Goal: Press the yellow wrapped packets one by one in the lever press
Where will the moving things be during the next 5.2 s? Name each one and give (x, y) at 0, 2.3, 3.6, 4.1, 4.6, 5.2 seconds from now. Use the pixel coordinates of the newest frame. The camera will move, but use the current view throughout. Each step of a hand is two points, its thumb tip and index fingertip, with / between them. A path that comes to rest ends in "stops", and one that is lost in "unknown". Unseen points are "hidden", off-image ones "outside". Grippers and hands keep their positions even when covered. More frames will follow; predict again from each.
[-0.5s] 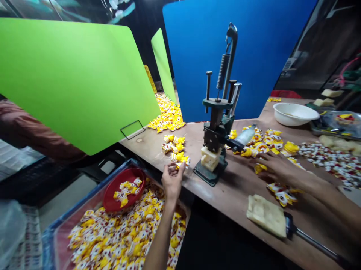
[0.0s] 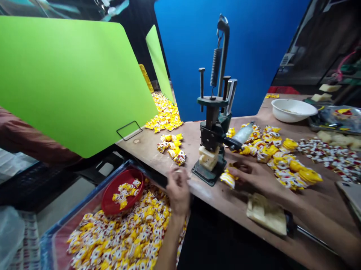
press lever with whitish handle: (243, 135) (243, 135) (248, 127) (251, 125) (246, 135) (246, 135)
yellow and white toy packet: (228, 178) (175, 156) (180, 157) (180, 157) hidden hidden
yellow and white toy packet: hidden (260, 163) (204, 162) (204, 159) (173, 143) hidden
yellow and white toy packet: hidden hidden hidden hidden (244, 151) (203, 163)
left hand: (187, 171)/(181, 166) (185, 156)/(175, 148) (216, 162)/(192, 152) (211, 163)/(203, 157) (182, 144)/(176, 139) (208, 172)/(199, 163)
right hand: (229, 169)/(229, 168) (254, 165)/(253, 156) (284, 83)/(252, 104) (292, 84)/(255, 109) (239, 154)/(243, 152) (223, 163)/(224, 163)

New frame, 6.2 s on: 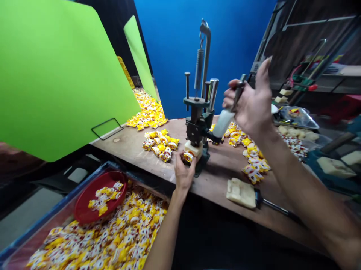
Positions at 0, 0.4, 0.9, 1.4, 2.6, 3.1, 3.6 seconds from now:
press lever with whitish handle: (225, 121) (223, 131) stops
yellow and white toy packet: (188, 157) (188, 160) (147, 144) hidden hidden hidden hidden
yellow and white toy packet: (253, 175) (253, 175) (240, 171) (228, 168) (189, 159) stops
left hand: (198, 159)/(188, 155) (182, 157)/(183, 158) (151, 141)/(151, 148) unknown
right hand: (241, 88)/(219, 115) (245, 160)/(246, 156) unknown

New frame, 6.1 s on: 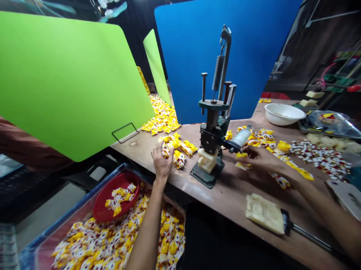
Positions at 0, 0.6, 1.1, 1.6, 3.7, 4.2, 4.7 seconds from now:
press lever with whitish handle: (241, 138) (241, 138) (244, 128) (251, 131) (243, 128) (250, 132) (241, 138)
yellow and white toy packet: (244, 160) (203, 164) (202, 164) hidden hidden hidden hidden
yellow and white toy packet: hidden hidden hidden hidden (201, 165) (201, 165) (166, 152)
left hand: (172, 148)/(165, 142) (207, 168)/(198, 161) (214, 166)/(192, 155) unknown
right hand: (237, 159)/(241, 155) (229, 167)/(227, 168) (274, 91)/(256, 104) (251, 110)/(235, 124) (280, 76)/(251, 99) (275, 82)/(247, 100) (262, 162)/(267, 160)

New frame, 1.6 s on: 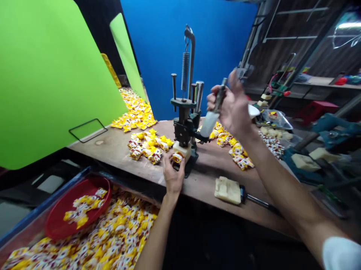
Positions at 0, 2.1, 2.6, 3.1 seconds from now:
press lever with whitish handle: (210, 122) (210, 122) (212, 124) (212, 132)
yellow and white toy packet: hidden (178, 160) (178, 159) (140, 150)
right hand: (212, 105)/(203, 119) (235, 80)/(215, 98) (226, 84)/(210, 98) (229, 152)/(233, 151)

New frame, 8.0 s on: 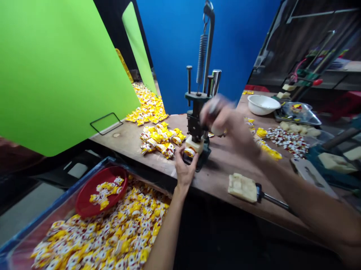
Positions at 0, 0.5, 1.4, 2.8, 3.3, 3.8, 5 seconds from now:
press lever with whitish handle: (213, 116) (227, 120) stops
yellow and white toy packet: hidden (206, 164) (242, 179) (256, 178) (248, 179) stops
black-handled mallet: (282, 205) (282, 205) (282, 205) (282, 205) (282, 205) (282, 205) (300, 174)
small red and white piece: hidden hidden hidden (246, 156) (242, 170) hidden hidden
right hand: (226, 118)/(211, 124) (225, 162)/(221, 147) (296, 141)/(293, 142) (253, 157)/(246, 152) (244, 171)/(240, 170) (251, 169)/(246, 167) (287, 180)/(276, 165)

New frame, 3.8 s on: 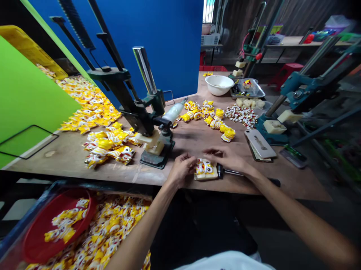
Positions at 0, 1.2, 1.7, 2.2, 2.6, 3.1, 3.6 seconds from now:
yellow and white toy packet: (205, 168) (204, 168) (205, 164) (202, 165) (196, 165) (201, 166) (203, 165)
black-handled mallet: (244, 175) (244, 150) (247, 168) stops
left hand: (199, 160)/(192, 162) (200, 161)/(193, 163) (203, 159)/(199, 161) (208, 173)/(198, 159) (197, 174)/(197, 174) (194, 173)/(193, 169) (199, 175)/(199, 168)
right hand: (207, 157)/(205, 154) (237, 158)/(226, 147) (260, 120)/(255, 120) (254, 113)/(255, 115) (203, 179)/(195, 176) (207, 170)/(205, 163) (210, 167)/(209, 163)

